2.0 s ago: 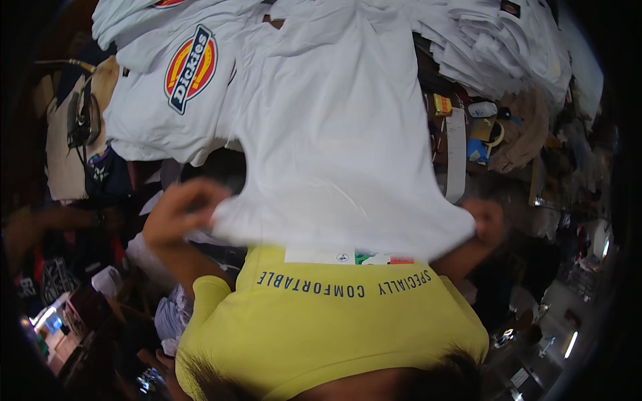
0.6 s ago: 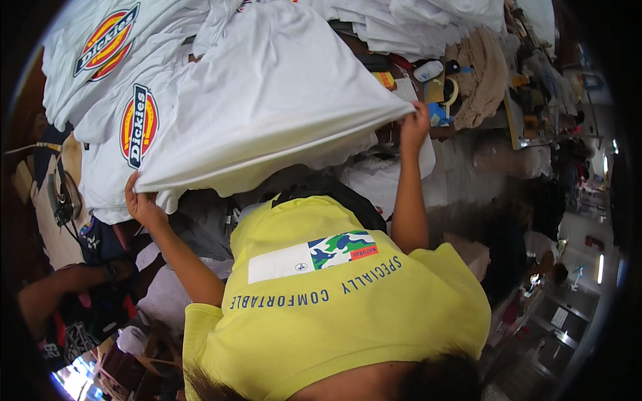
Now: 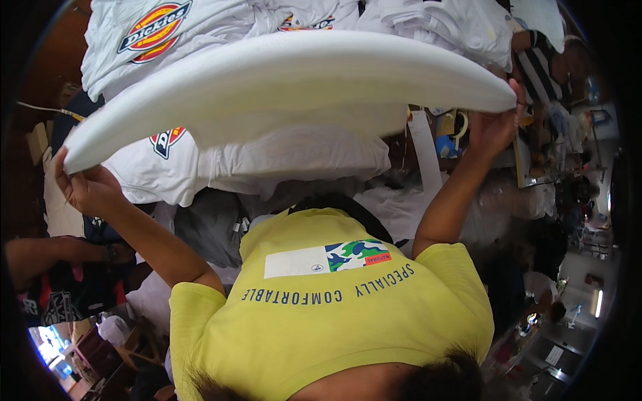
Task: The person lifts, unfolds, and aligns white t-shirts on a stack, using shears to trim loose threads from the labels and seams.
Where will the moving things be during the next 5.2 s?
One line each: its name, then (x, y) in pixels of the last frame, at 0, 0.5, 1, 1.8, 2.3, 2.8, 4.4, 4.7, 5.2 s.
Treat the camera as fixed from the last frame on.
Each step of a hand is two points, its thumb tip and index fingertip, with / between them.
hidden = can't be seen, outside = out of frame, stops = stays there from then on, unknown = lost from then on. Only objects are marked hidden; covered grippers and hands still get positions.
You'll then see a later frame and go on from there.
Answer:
white Dickies logo shirt: (291, 82) (274, 175) (272, 141) (204, 113) hidden (166, 13) (113, 76) stops
white sleeveless shirt: (291, 158) (291, 158) (291, 158) (291, 158) (291, 158) (291, 158) (313, 141) (263, 114) (272, 117)
left hand: (73, 163)/(67, 147) (65, 217)/(63, 206) (153, 121)/(167, 118) (41, 156)/(35, 139) unknown
right hand: (512, 99)/(510, 82) (508, 140)/(504, 131) (383, 78)/(368, 85) (423, 9)/outside unknown

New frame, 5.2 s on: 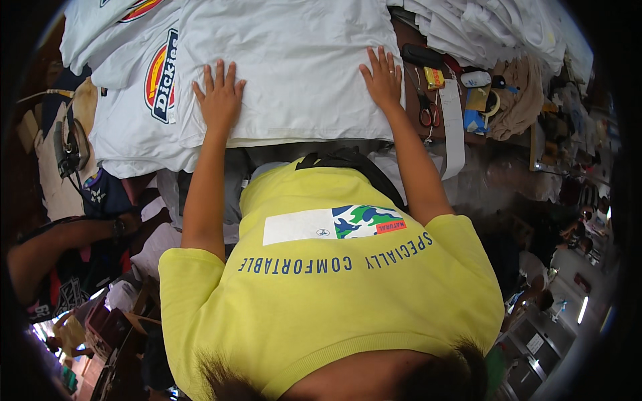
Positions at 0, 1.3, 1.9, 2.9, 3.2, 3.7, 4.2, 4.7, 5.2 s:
white sleeveless shirt: (291, 68) (316, 63) (285, 52) (285, 61) stops
black-handled shears: (426, 104) (426, 104) (426, 104) (360, 117) (348, 125) (345, 122) (356, 127) (344, 119) (339, 114)
left hand: (243, 82)/(233, 65) (230, 131)/(232, 128) (202, 66)/(199, 64) (296, 110)/(293, 110) (304, 117)/(297, 106) (317, 115)/(307, 102) (317, 113)/(311, 101) (317, 113)/(309, 100) (311, 110)/(304, 100)
right hand: (360, 69)/(370, 49) (402, 126)/(408, 117) (413, 109)/(417, 100) (367, 137)/(363, 112) (356, 145)/(357, 119) (351, 148)/(356, 118) (364, 148)/(365, 125) (348, 150)/(355, 116) (345, 145)/(352, 114)

